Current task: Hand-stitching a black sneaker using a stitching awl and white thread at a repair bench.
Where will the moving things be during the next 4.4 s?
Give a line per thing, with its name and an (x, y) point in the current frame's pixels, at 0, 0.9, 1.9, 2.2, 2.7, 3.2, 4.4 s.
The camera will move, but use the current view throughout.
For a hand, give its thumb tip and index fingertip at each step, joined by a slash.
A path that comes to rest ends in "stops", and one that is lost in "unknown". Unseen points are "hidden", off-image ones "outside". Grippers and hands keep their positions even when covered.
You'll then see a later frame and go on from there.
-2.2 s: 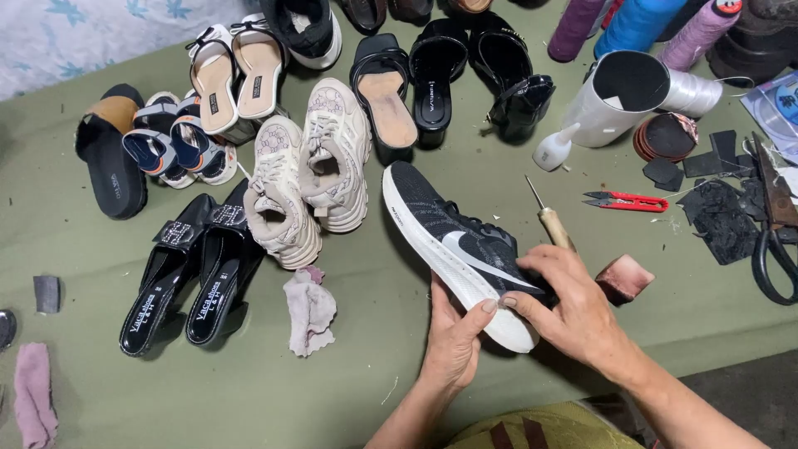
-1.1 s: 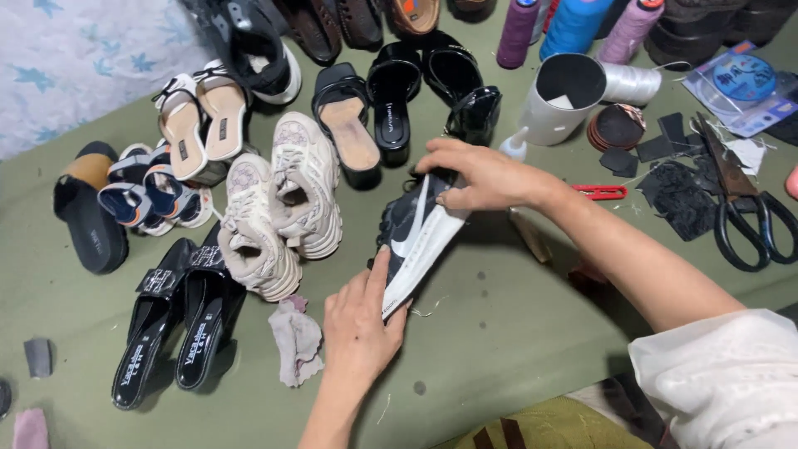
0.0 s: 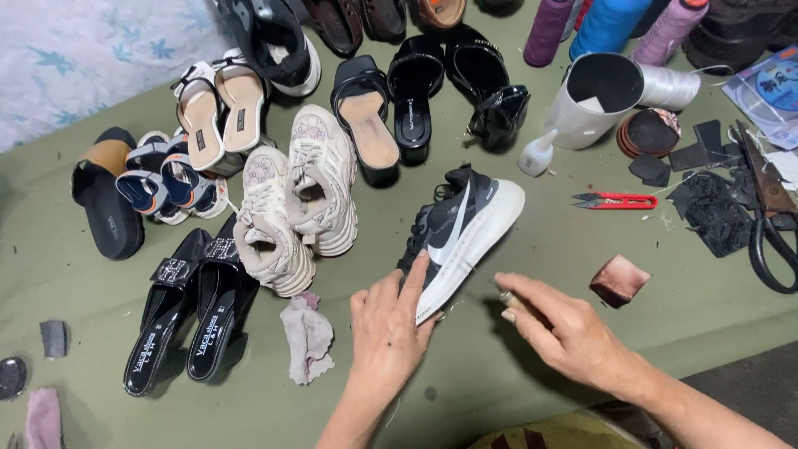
black sneaker with white swoosh and sole: (455, 243) (458, 240) (457, 251) (460, 256) (459, 251) (459, 248) (444, 231)
wooden-handled stitching awl: (511, 301) (489, 291) (499, 310) (508, 324) (507, 320) (505, 322) (533, 275)
left hand: (434, 316)/(420, 258) (433, 322)/(424, 258) (450, 338)/(439, 273) (448, 343)/(457, 277) (448, 336)/(448, 275) (452, 332)/(446, 271) (431, 300)/(417, 251)
right hand: (513, 315)/(502, 279) (504, 315)/(483, 292) (505, 326)/(498, 306) (505, 335)/(507, 309) (503, 329)/(502, 311) (511, 329)/(496, 316) (540, 293)/(533, 266)

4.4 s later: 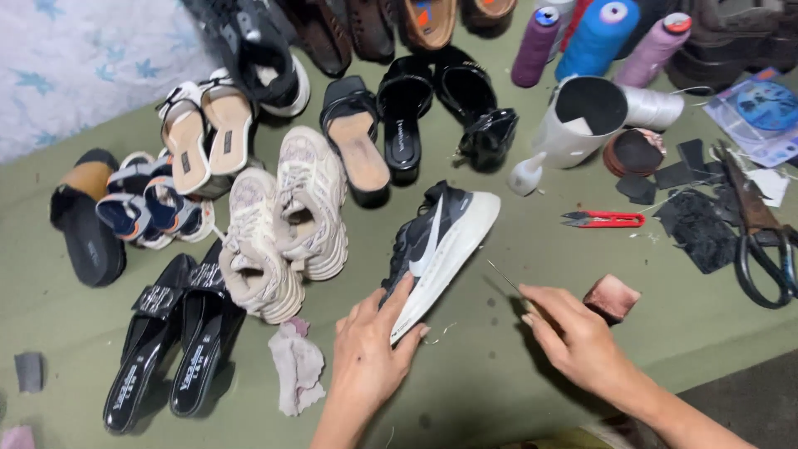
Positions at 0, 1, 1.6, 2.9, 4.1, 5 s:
black sneaker with white swoosh and sole: (435, 256) (419, 267) stops
wooden-handled stitching awl: (524, 299) (526, 277) stops
spool of white thread: (651, 109) (651, 109) (639, 105) (491, 343) (432, 415) (518, 339)
left hand: (422, 328)/(408, 277) (433, 346)/(428, 327) (454, 375)/(453, 366) (456, 337)/(476, 294) (386, 364)/(434, 342) (462, 355)/(432, 311)
right hand: (531, 318)/(524, 291) (574, 205)/(563, 210) (620, 130)/(631, 96) (525, 348)/(479, 343) (596, 408)/(589, 414) (505, 365)/(507, 307)

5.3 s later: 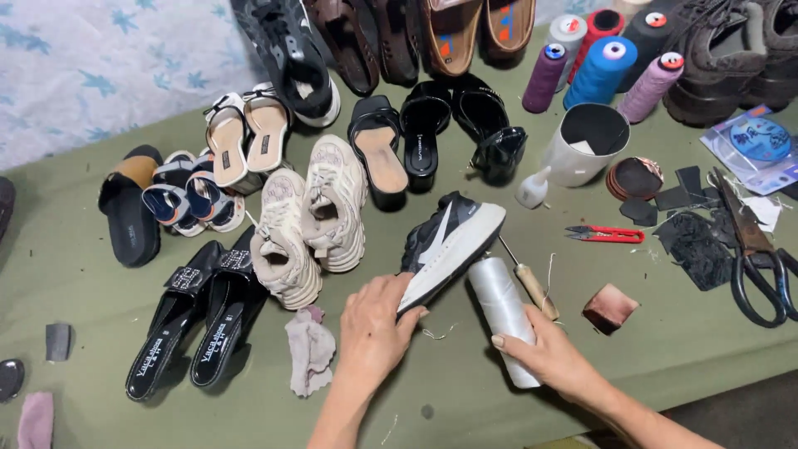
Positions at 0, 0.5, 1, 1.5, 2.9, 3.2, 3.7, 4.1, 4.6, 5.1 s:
wooden-handled stitching awl: (529, 279) (529, 279) (529, 279) (529, 279) (529, 279) (529, 279) (519, 268) (554, 267) (484, 305) (480, 285)
spool of white thread: (506, 322) (511, 307) (517, 294) stops
left hand: (421, 311)/(410, 279) (416, 319)/(408, 288) (450, 298)/(435, 256) (432, 318)/(448, 310) (431, 318)/(428, 309) (403, 287)/(405, 287) (407, 285)/(406, 282) (403, 287)/(401, 282) (408, 291)/(409, 285) (421, 291)/(422, 285)
right hand: (497, 337)/(508, 335) (504, 337)/(522, 296) (545, 306)/(529, 294) (543, 268)/(524, 257) (465, 285)/(457, 281) (484, 223)/(479, 190) (523, 286)/(515, 259) (562, 287)/(553, 260) (490, 323)/(477, 305) (451, 308)/(461, 316)

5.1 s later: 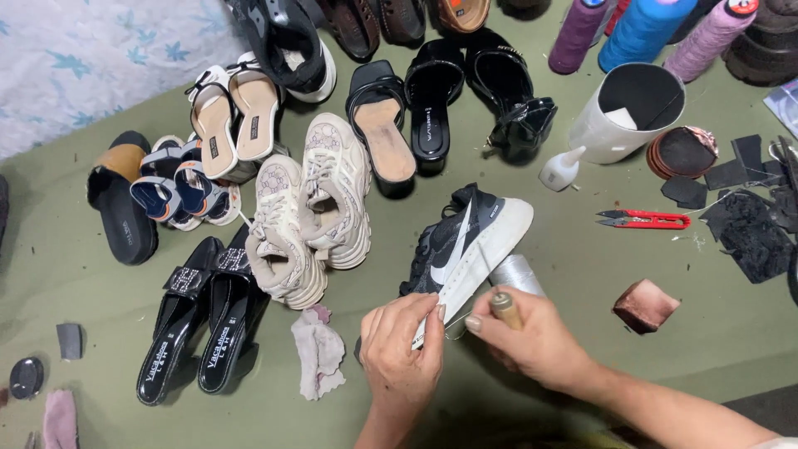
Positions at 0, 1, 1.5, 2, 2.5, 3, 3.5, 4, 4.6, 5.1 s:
wooden-handled stitching awl: (503, 303) (511, 230) (511, 322) stops
right hand: (469, 321)/(480, 329) (484, 255)/(506, 205) (522, 341)/(502, 313) (517, 341)/(498, 315) (524, 341)/(502, 312) (522, 341)/(500, 314) (527, 346)/(505, 317) (521, 342)/(501, 314) stops

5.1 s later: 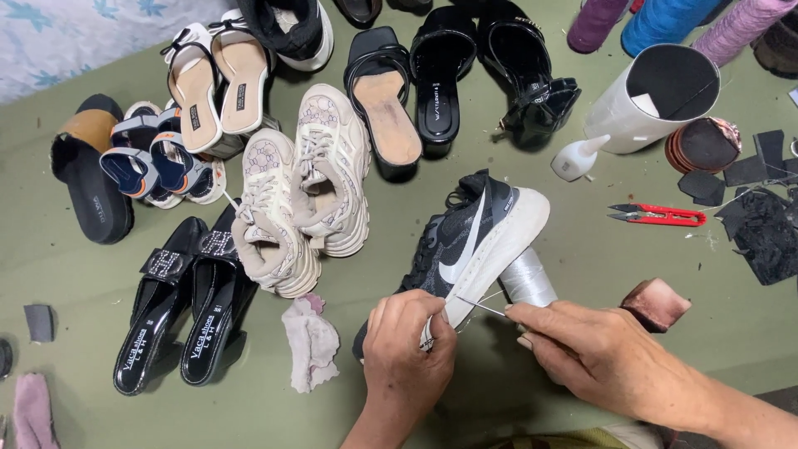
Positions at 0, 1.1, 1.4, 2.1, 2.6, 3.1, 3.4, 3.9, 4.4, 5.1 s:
left hand: (430, 313)/(438, 312) (433, 315)/(442, 314) (446, 312)/(442, 306) (438, 306)/(447, 309) stops

